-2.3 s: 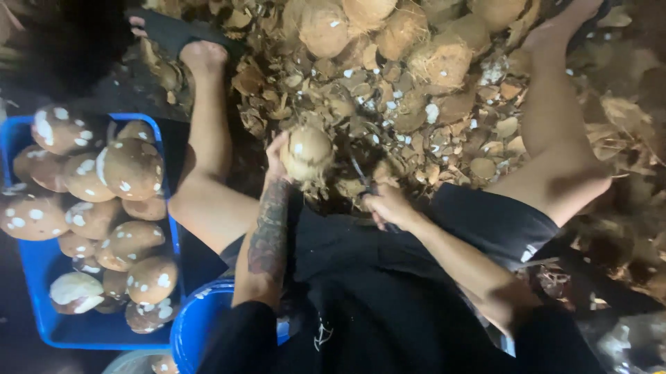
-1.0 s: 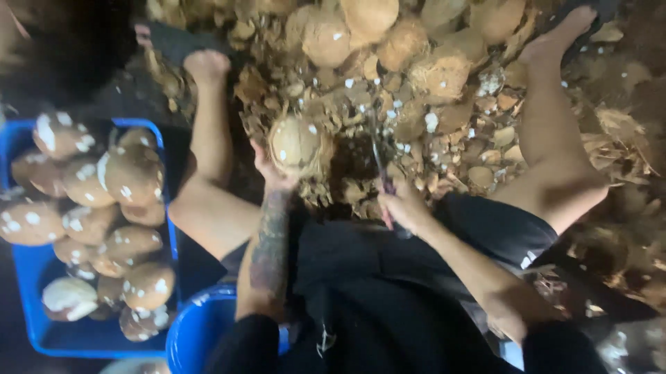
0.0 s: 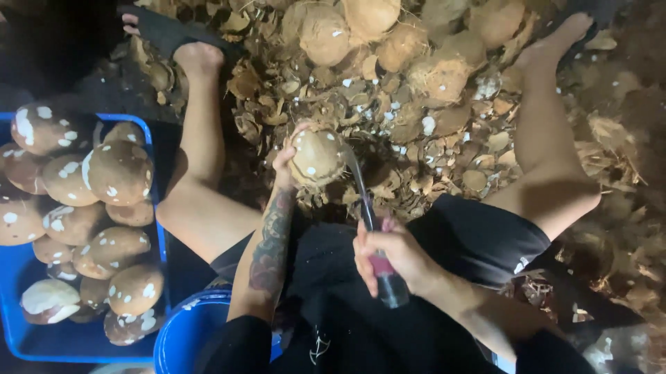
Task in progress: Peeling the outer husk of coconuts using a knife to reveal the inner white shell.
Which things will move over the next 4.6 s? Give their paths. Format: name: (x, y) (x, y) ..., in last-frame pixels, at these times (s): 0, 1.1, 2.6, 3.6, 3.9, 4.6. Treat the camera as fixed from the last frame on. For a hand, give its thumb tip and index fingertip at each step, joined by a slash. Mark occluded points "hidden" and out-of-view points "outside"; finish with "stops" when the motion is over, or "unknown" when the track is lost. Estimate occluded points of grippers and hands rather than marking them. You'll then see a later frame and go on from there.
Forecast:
brown coconut with white spots: (317, 157) (301, 145) (302, 143) (297, 142) (302, 149) (303, 155)
large knife with dark handle: (363, 203) (362, 179) (356, 152) (351, 183) (397, 147) (451, 241)
left hand: (295, 153)/(311, 124) (271, 135)/(289, 128) (258, 132)/(290, 119) (267, 133)/(290, 124) (276, 131)/(294, 128) (279, 133)/(294, 134)
right hand: (360, 246)/(368, 256) (361, 211)/(366, 217) (364, 208)/(365, 193) (354, 211)/(354, 215) (369, 204)/(371, 212) (358, 209)/(362, 213)

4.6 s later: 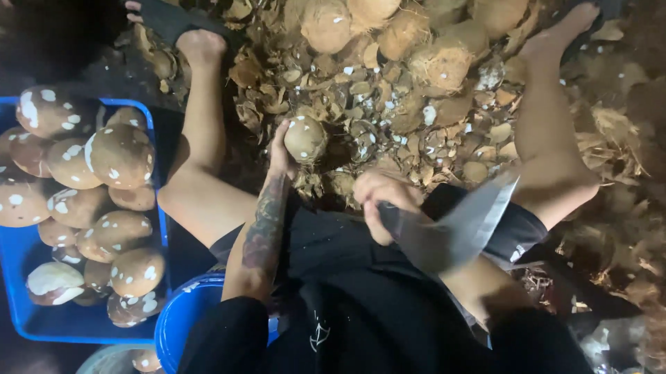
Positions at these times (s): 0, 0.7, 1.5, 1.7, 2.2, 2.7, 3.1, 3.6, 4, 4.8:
brown coconut with white spots: (306, 139) (300, 137) (314, 139) (303, 140) (300, 144) (300, 140) (300, 140) (309, 151) (299, 127) (295, 138)
large knife with dark handle: (453, 229) (344, 173) (359, 153) (435, 235) (477, 179) (393, 137) (355, 163) (346, 174) (381, 177) (339, 174)
left hand: (282, 116)/(297, 118) (278, 117)/(292, 112) (292, 119)/(307, 113) (282, 120)/(305, 121) (281, 121)/(301, 124) (277, 124)/(294, 119) (274, 121)/(287, 115) (296, 121)/(310, 125) (272, 115)/(290, 110) (277, 119)/(294, 115)
right hand: (361, 193)/(364, 198) (351, 196)/(354, 187) (358, 197)/(362, 201) (358, 204)/(358, 197) (371, 198)/(382, 196) (357, 198)/(361, 210) (369, 199)/(375, 177) (358, 200)/(364, 206) (351, 253)/(350, 249) (352, 203)/(354, 199)

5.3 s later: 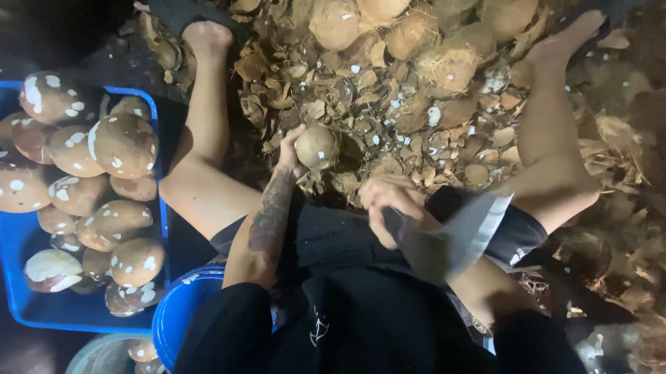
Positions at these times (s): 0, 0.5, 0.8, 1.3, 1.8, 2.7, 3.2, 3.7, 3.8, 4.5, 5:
brown coconut with white spots: (316, 148) (307, 142) (312, 143) (302, 139) (303, 136) (303, 141) (304, 142) (297, 137) (300, 136) (302, 139) (312, 140)
large knife with dark handle: (450, 237) (432, 164) (349, 176) (345, 173) (438, 233) (355, 167) (344, 176) (419, 128) (429, 148) (359, 138) (359, 160)
left hand: (302, 125)/(314, 126) (289, 124)/(304, 124) (293, 123)/(303, 119) (278, 119)/(295, 116) (283, 123)/(294, 119) (277, 119)/(301, 110) (287, 125)/(301, 118) (270, 121)/(292, 112) (278, 121)/(298, 114) (275, 109)/(312, 106) (288, 124)/(309, 117)
right hand: (364, 204)/(370, 210) (366, 200)/(374, 208) (352, 199)/(365, 219) (353, 198)/(353, 198) (351, 207)/(357, 198) (361, 199)/(368, 209) (352, 206)/(359, 220) (371, 196)/(379, 198) (368, 208)/(378, 208) (361, 178)/(363, 166) (352, 184)/(357, 176)

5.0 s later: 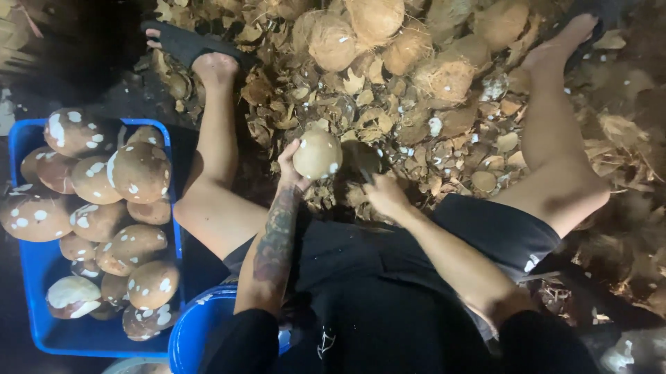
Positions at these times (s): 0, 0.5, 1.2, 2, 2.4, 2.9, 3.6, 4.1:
brown coconut with white spots: (317, 155) (329, 160) (338, 166) (319, 175) (330, 163) (335, 165) (335, 169) (328, 161)
large knife with dark handle: (364, 171) (349, 169) (347, 180) (432, 140) (350, 154) (344, 163) (343, 167) (347, 160)
left hand: (294, 140)/(314, 133) (311, 149)/(325, 145) (329, 169)/(332, 146) (318, 155)/(327, 140) (329, 163)/(326, 141) (323, 158)/(335, 151) (331, 160)/(325, 143) (315, 146)/(326, 142)
right hand: (359, 195)/(364, 188) (362, 195)/(362, 177) (369, 190)/(364, 176) (428, 150)/(423, 148) (352, 171)/(349, 137) (348, 184)/(348, 140) (346, 180)/(343, 147) (357, 182)/(349, 146)

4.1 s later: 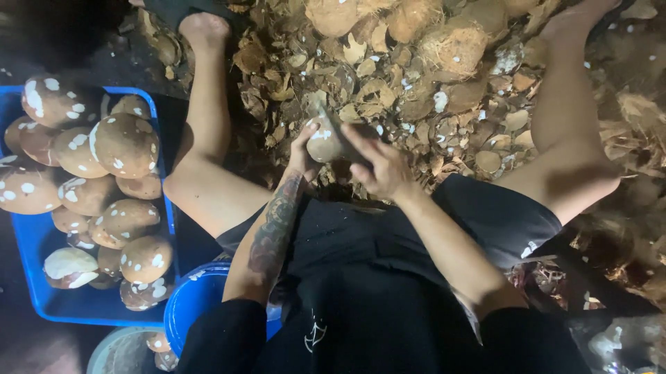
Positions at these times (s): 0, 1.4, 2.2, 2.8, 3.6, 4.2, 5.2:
brown coconut with white spots: (326, 138) (317, 137) (313, 133) (316, 136) (311, 132) (317, 133) (318, 132)
large knife with dark handle: (343, 138) (346, 136) (341, 131) (337, 137) (344, 130) (327, 146) (330, 146)
left hand: (311, 122)/(324, 118) (303, 120)/(320, 116) (291, 116)/(308, 113) (310, 126)/(310, 111) (280, 113)/(306, 107) (299, 113)/(317, 111) (300, 118)/(309, 109)
right hand: (353, 162)/(346, 123) (347, 152)/(340, 132) (348, 155)/(340, 121) (339, 154)/(333, 137) (351, 150)/(345, 119) (336, 170)/(328, 127) (339, 163)/(334, 145)

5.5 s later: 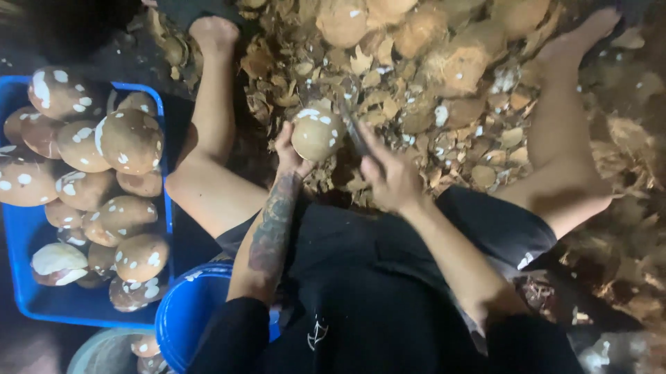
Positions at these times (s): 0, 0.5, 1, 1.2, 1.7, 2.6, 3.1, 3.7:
brown coconut with white spots: (316, 134) (319, 131) (325, 140) (329, 138) (322, 141) (326, 142) (363, 139) (381, 163)
large knife with dark handle: (354, 133) (348, 151) (353, 153) (357, 144) (364, 142) (342, 152) (381, 137) (402, 127)
left hand: (288, 116)/(312, 112) (294, 112)/(313, 110) (305, 117)/(325, 116) (312, 119)/(326, 121) (304, 125)/(323, 115) (314, 123)/(323, 122) (342, 127)/(337, 124) (382, 185)/(369, 142)
right hand: (361, 160)/(356, 125) (359, 173)/(355, 134) (360, 175)/(356, 133) (356, 158)/(358, 146) (361, 149)/(358, 140) (353, 175)/(348, 143) (390, 154)/(387, 130) (389, 144)/(406, 122)

